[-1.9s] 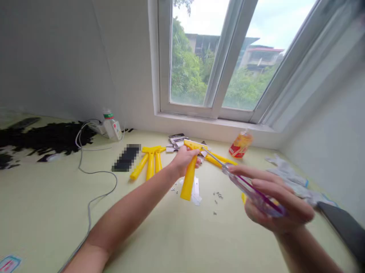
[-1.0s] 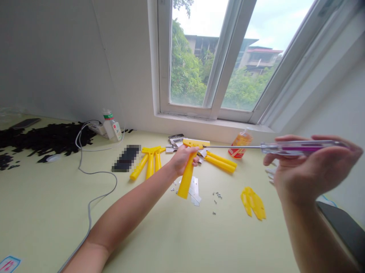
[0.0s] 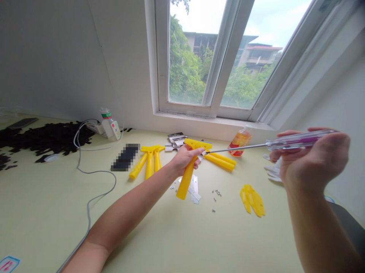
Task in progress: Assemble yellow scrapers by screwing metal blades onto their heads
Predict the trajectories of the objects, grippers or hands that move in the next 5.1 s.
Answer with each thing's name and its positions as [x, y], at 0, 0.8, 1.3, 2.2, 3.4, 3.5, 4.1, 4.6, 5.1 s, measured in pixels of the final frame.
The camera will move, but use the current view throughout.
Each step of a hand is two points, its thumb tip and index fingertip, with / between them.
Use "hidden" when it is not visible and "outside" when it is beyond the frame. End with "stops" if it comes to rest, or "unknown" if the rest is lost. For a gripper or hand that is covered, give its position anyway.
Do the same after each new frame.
yellow scraper handle: [188, 172] [186, 169] [184, 169] [185, 166] [185, 168] [185, 168] [185, 169] [184, 172] [186, 162]
purple-handled screwdriver: [277, 144] [278, 144] [279, 144] [274, 145] [247, 150] [248, 151] [247, 151] [249, 151] [262, 164]
metal scraper blade: [199, 141] [199, 141] [198, 144] [200, 143] hidden hidden hidden hidden [213, 164]
yellow blade clamp plate: hidden hidden hidden hidden [208, 176] [210, 177] [209, 178] [207, 175] [209, 166]
left hand: [207, 149]/[200, 149] [207, 151]/[202, 151] [204, 153]/[200, 151] [205, 153]/[201, 152] [197, 171]/[208, 173] [198, 172]/[210, 173] [200, 174]/[211, 176] [200, 175]/[209, 175] [199, 163]/[211, 163]

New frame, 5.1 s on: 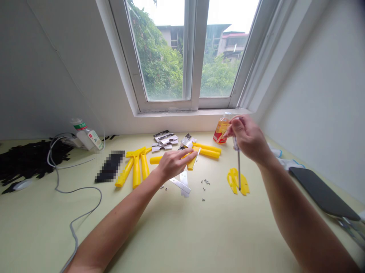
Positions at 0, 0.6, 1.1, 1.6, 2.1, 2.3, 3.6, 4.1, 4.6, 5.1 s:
purple-handled screwdriver: [237, 148] [207, 154] [202, 155] [202, 157] [203, 157] [202, 156] [218, 161] [219, 165] [223, 164] [222, 165]
yellow blade clamp plate: [192, 159] [191, 157] [192, 158] [191, 159] [192, 160] [192, 159] [194, 176] stops
left hand: [184, 158]/[195, 155] [184, 155]/[194, 151] [184, 157]/[193, 155] [184, 159]/[193, 153] [183, 160]/[193, 153] [183, 160]/[192, 152] [183, 157]/[190, 149] [186, 159]/[196, 145] [187, 158]/[197, 150] [187, 159]/[198, 154]
right hand: [233, 121]/[231, 126] [194, 163]/[196, 143] [192, 169]/[190, 145] [193, 169]/[189, 146] [193, 171]/[189, 146] [194, 170]/[190, 145] [194, 150]/[200, 146] [195, 154]/[201, 142] [199, 155]/[202, 139] [198, 153]/[202, 140]

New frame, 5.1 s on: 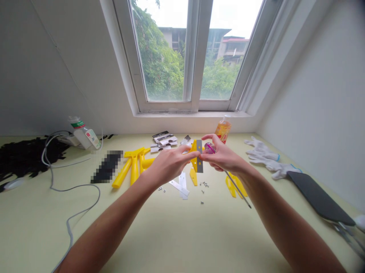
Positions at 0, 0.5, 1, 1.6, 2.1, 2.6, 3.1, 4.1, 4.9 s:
yellow scraper handle: [167, 161] [168, 162] [168, 162] [168, 160] [167, 160] [162, 156] [162, 157] [161, 158] [172, 169]
purple-handled screwdriver: [222, 167] [224, 166] [225, 165] [223, 166] [221, 166] [226, 174] [222, 172] [223, 176] [212, 166]
metal scraper blade: [200, 155] [200, 156] [201, 157] [200, 156] [199, 156] [189, 151] [188, 153] [186, 152] [196, 166]
yellow blade clamp plate: [193, 177] [193, 177] [193, 177] [193, 177] [193, 177] [194, 174] [192, 177] [191, 180] [197, 169]
left hand: [187, 160]/[198, 155] [188, 160]/[198, 156] [190, 162]/[201, 156] [188, 160]/[200, 154] [186, 160]/[199, 154] [177, 154]/[187, 149] [179, 157]/[188, 151] [178, 156]/[186, 151] [188, 173]/[191, 165]
right hand: [198, 154]/[202, 141] [198, 155]/[202, 142] [199, 158]/[202, 144] [198, 156]/[201, 142] [197, 156]/[200, 142] [199, 181]/[193, 164] [196, 182]/[189, 165] [195, 190]/[187, 168] [204, 180]/[194, 155]

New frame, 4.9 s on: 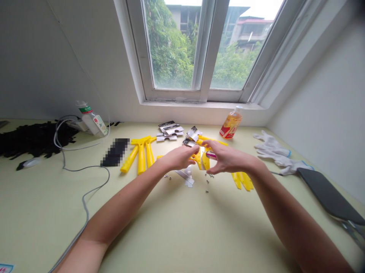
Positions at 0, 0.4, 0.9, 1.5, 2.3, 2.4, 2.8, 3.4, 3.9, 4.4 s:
yellow scraper handle: [178, 159] [180, 160] [180, 159] [180, 154] [174, 151] [174, 151] [172, 149] [173, 150] [180, 155] [181, 157]
purple-handled screwdriver: [220, 158] [216, 159] [218, 158] [233, 142] [231, 162] [232, 162] [231, 159] [221, 146] [233, 138] [233, 138]
metal scraper blade: [202, 157] [204, 155] [205, 152] [207, 149] [190, 126] [189, 124] [184, 121] [188, 123] [200, 122] [203, 125]
yellow blade clamp plate: [205, 160] [203, 165] [204, 160] [203, 150] [188, 129] [188, 128] [183, 125] [187, 127] [197, 127] [200, 130]
left hand: [194, 163]/[198, 156] [198, 168]/[204, 156] [200, 165]/[207, 162] [197, 153]/[203, 152] [190, 135]/[189, 132] [188, 135]/[188, 131] [183, 131]/[183, 129] [187, 132]/[189, 129] [199, 136]/[204, 130] [201, 138]/[207, 131]
right hand: [210, 171]/[201, 147] [210, 174]/[200, 150] [208, 170]/[201, 148] [219, 143]/[217, 137] [207, 156]/[206, 157] [206, 156]/[206, 158] [210, 151]/[209, 153] [207, 142]/[208, 142] [213, 136]/[218, 134] [213, 136]/[219, 133]

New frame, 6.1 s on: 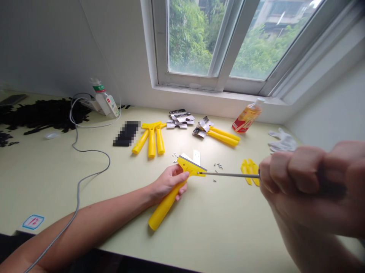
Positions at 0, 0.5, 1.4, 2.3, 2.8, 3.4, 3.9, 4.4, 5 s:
purple-handled screwdriver: [271, 177] [265, 174] [262, 157] [234, 164] [246, 166] [247, 162] [244, 155] [241, 152] [244, 155]
metal scraper blade: [193, 162] [193, 163] [190, 161] [180, 156] stops
yellow blade clamp plate: [191, 167] [191, 168] [189, 166] [179, 161] stops
left hand: [192, 173]/[191, 174] [193, 174]/[192, 173] [190, 171]/[190, 172] [184, 167]/[180, 168] stops
right hand: [354, 155]/[326, 177] [325, 144]/[318, 175] [327, 135]/[299, 135] [256, 173]/[252, 157] [263, 164]/[264, 146] [264, 165]/[259, 141] [258, 154]/[253, 133] [253, 154]/[248, 134] [252, 151]/[247, 135]

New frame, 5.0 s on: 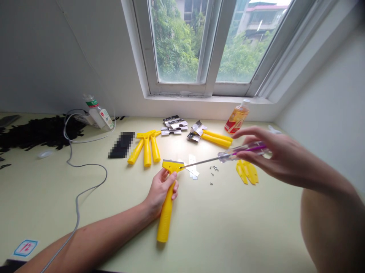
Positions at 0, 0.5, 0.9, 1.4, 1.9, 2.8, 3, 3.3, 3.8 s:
yellow scraper handle: [167, 204] [167, 203] [168, 203] [167, 202] [166, 202] [166, 194] [164, 192] [160, 185] [159, 184]
purple-handled screwdriver: [228, 155] [226, 154] [227, 151] [227, 153] [228, 152] [220, 159] [219, 160] stops
metal scraper blade: [173, 161] [173, 160] [174, 160] [173, 160] [174, 160] [181, 155] [176, 152] [165, 146] [165, 146]
yellow blade clamp plate: [173, 166] [172, 165] [173, 166] [173, 166] [173, 166] [179, 160] [175, 158] [165, 151] [165, 152]
left hand: [178, 172]/[176, 172] [178, 172]/[176, 172] [178, 172]/[176, 172] [178, 172]/[176, 171] [178, 172]/[175, 172] [176, 172]/[174, 160] [173, 170]/[166, 164] [167, 162]/[159, 165] [167, 162]/[159, 163]
right hand: [238, 151]/[233, 136] [235, 153]/[230, 136] [236, 144]/[231, 134] [235, 147]/[231, 140] [241, 150]/[235, 143] [228, 164]/[226, 158] [227, 163]/[224, 156] [190, 174]/[185, 172] [175, 171]/[173, 173]

